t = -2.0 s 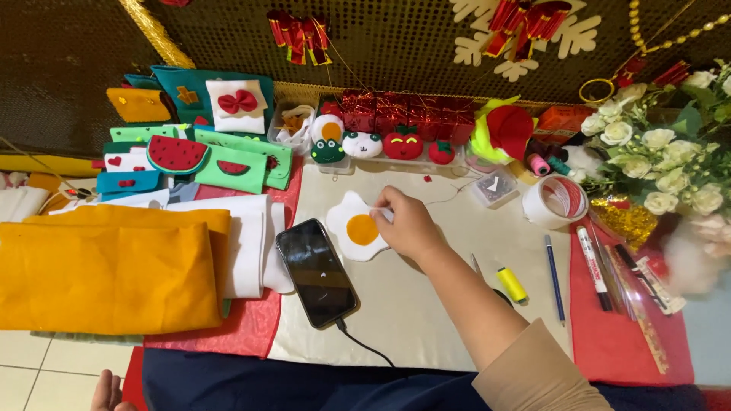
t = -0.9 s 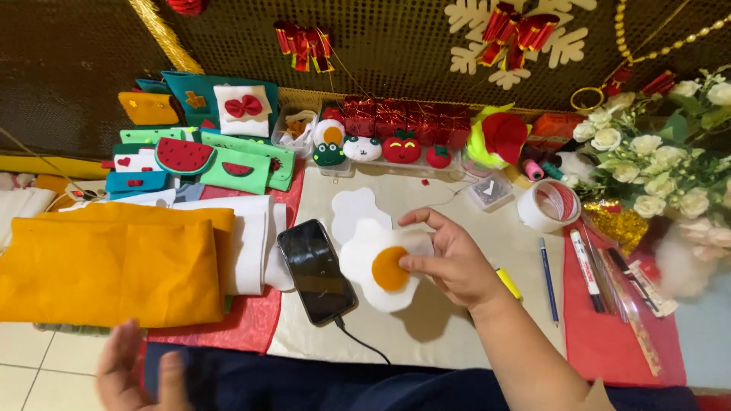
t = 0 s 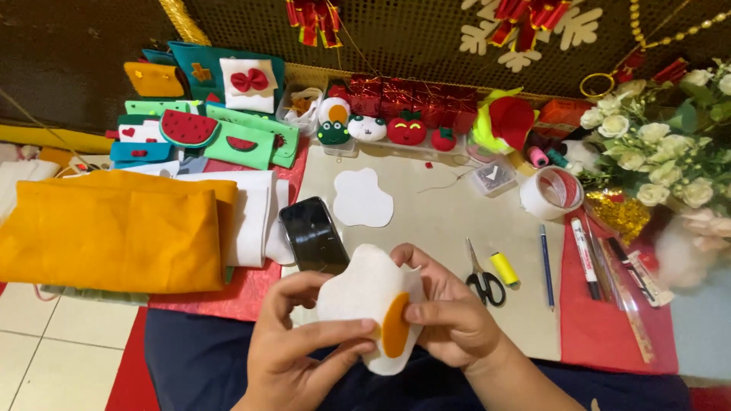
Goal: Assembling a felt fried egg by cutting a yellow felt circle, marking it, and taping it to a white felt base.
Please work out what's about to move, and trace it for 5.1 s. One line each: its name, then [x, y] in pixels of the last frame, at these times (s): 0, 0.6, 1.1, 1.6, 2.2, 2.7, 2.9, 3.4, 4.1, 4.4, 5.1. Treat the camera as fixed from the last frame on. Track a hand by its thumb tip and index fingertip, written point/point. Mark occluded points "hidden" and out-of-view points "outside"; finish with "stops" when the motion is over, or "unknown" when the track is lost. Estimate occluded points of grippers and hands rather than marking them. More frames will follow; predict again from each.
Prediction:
white felt egg base: [368, 306] [387, 294] [368, 191] [363, 198] [380, 209] [456, 256] [478, 285] [433, 323] [435, 299] stops
yellow felt circle: [395, 324] [406, 302] [372, 191] [365, 200] [378, 212] [457, 272] [481, 301] [436, 329] [431, 301] stops
left hand: [373, 346]/[369, 323] [149, 330]/[148, 343] unknown
right hand: [404, 309]/[396, 262] [417, 294]/[423, 257] [378, 191]/[394, 174] [374, 198]/[394, 186] [390, 204]/[410, 181] [476, 260]/[501, 217] [503, 285]/[531, 241] [458, 320]/[485, 280] [454, 307]/[458, 278] [447, 313]/[448, 270] [427, 348]/[437, 293]

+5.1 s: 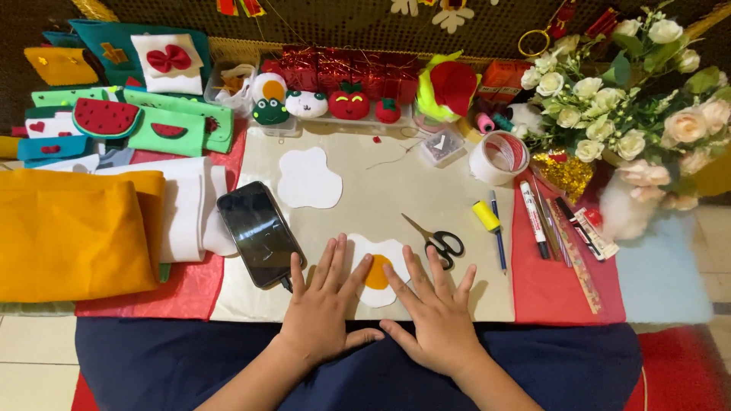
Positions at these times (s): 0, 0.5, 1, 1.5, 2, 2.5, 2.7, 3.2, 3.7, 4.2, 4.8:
left hand: [387, 336]/[367, 253] [391, 339]/[375, 251] [386, 343]/[369, 267] [388, 337]/[364, 277] [384, 329]/[359, 261] [393, 333]/[369, 255] [392, 331]/[372, 255] [393, 332]/[379, 251] [383, 334]/[358, 260] [385, 340]/[370, 282] [384, 338]/[361, 257]
right hand: [380, 321]/[384, 265] [387, 323]/[383, 278] [383, 301]/[381, 259] [384, 298]/[380, 259] [389, 313]/[389, 274] [384, 328]/[383, 285] [381, 328]/[381, 288] [379, 330]/[374, 290] [382, 322]/[388, 280] [377, 308]/[383, 263] [384, 311]/[390, 275]

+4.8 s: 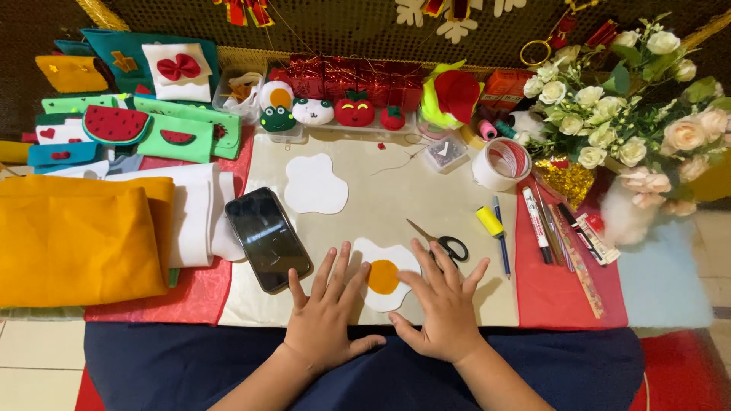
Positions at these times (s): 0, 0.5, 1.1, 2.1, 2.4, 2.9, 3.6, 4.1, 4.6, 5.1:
white felt egg base: [384, 273] [384, 273] [384, 273] [384, 273] [384, 273] [396, 288] [391, 261] [394, 270] stops
yellow felt circle: [383, 276] [383, 276] [383, 276] [383, 276] [382, 273] [384, 274] [377, 292] [377, 319] [388, 336] [374, 350]
black-handled scissors: [437, 242] [437, 242] [437, 242] [437, 242] [437, 242] [437, 242] [437, 242] [440, 249] [454, 262] [472, 263]
left hand: [390, 341]/[367, 260] [391, 348]/[391, 267] [382, 337]/[345, 242] [374, 286]/[358, 255] [373, 287]/[355, 256] [388, 278]/[382, 268] [382, 287]/[388, 280] [401, 312]/[392, 316] [412, 331]/[406, 329] [405, 354]/[402, 352]
right hand: [390, 313]/[396, 278] [387, 335]/[384, 299] [403, 320]/[413, 266] [395, 263]/[393, 265] [394, 262]/[395, 262] [404, 268]/[400, 270] [401, 268]/[417, 249] [449, 265]/[457, 250] [459, 277]/[468, 265] [468, 286]/[485, 268]

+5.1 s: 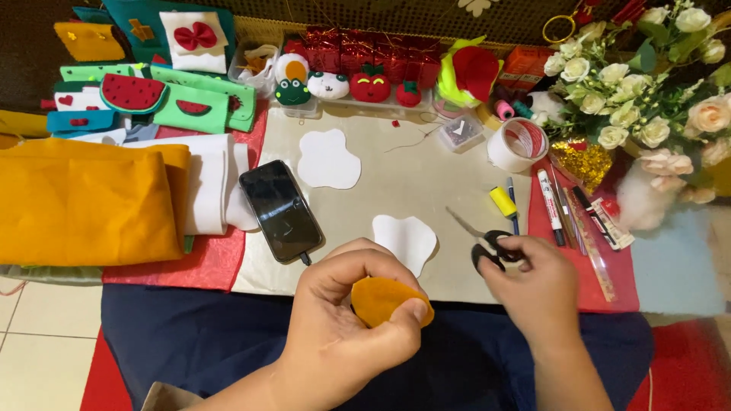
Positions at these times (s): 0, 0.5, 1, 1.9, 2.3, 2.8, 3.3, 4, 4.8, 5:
yellow felt circle: [391, 303] [398, 320] [396, 320] [423, 311] [437, 323] [425, 332] [412, 334] [407, 328] stops
black-handled scissors: [483, 240] [456, 333] [454, 330] [564, 320] [582, 344] [483, 336] [474, 351] [468, 353] [460, 348] [460, 347]
left hand: [420, 309]/[417, 306] [428, 326]/[425, 320] [428, 327]/[421, 317] [436, 305]/[432, 299] [452, 324]/[447, 312] [452, 334]/[448, 326] [444, 341]/[440, 328] [434, 338]/[435, 332] [427, 336]/[423, 324] [425, 336]/[424, 326]
right hand: [478, 262]/[496, 245] [442, 406]/[487, 333] [433, 392]/[486, 336] [544, 392]/[533, 322] [467, 347]/[535, 302] [452, 396]/[495, 349] [449, 410]/[502, 356] outside/[500, 362] [432, 391]/[496, 367] [433, 390]/[499, 368]

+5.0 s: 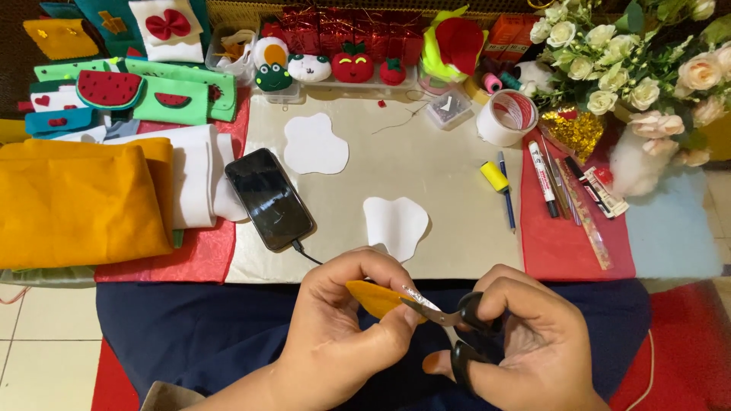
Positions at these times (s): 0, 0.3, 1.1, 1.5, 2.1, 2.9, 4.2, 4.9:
yellow felt circle: [385, 300] [388, 302] [425, 309] [417, 311] [399, 299] [395, 298] [424, 316] [424, 311]
black-handled scissors: [448, 320] [477, 321] [543, 337] [560, 331] [464, 310] [451, 311] [555, 338] [548, 319]
left hand: [411, 310]/[408, 300] [418, 306]/[412, 302] [442, 315]/[405, 282] [437, 310]/[407, 279] [421, 295]/[386, 277] [415, 299]/[376, 285] [432, 308]/[384, 278] [441, 310]/[411, 259]
right hand: [423, 364]/[487, 338] [456, 358]/[513, 333] [447, 347]/[503, 295] [454, 344]/[513, 293] [433, 359]/[486, 322] [426, 355]/[489, 330] [458, 347]/[515, 299] [463, 331]/[510, 287]

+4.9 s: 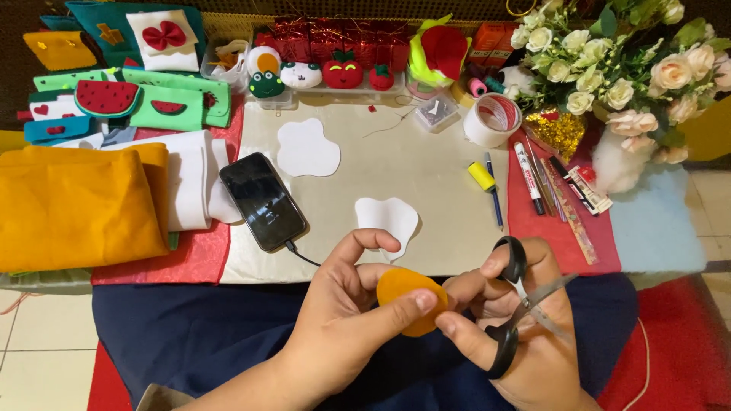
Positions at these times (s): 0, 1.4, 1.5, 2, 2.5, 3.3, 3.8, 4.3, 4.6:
yellow felt circle: [411, 301] [376, 290] [376, 290] [399, 292] [411, 301] [395, 305] [395, 304] [402, 295] [412, 292]
black-handled scissors: [527, 304] [437, 308] [436, 307] [522, 307] [536, 315] [454, 307] [455, 305] [522, 301] [519, 302]
left hand: [426, 299]/[399, 253] [397, 293]/[346, 272] [399, 295]/[345, 272] [406, 283]/[354, 260] [420, 295]/[378, 254] [410, 297]/[366, 267] [412, 298]/[364, 269] [409, 287]/[360, 257] [421, 302]/[378, 250]
right hand: [448, 319]/[491, 276] [415, 352]/[475, 322] [418, 349]/[478, 324] [469, 350]/[497, 293] [453, 314]/[500, 277] [436, 347]/[498, 314] [438, 344]/[501, 316] [468, 345]/[497, 283] [438, 315]/[486, 274]

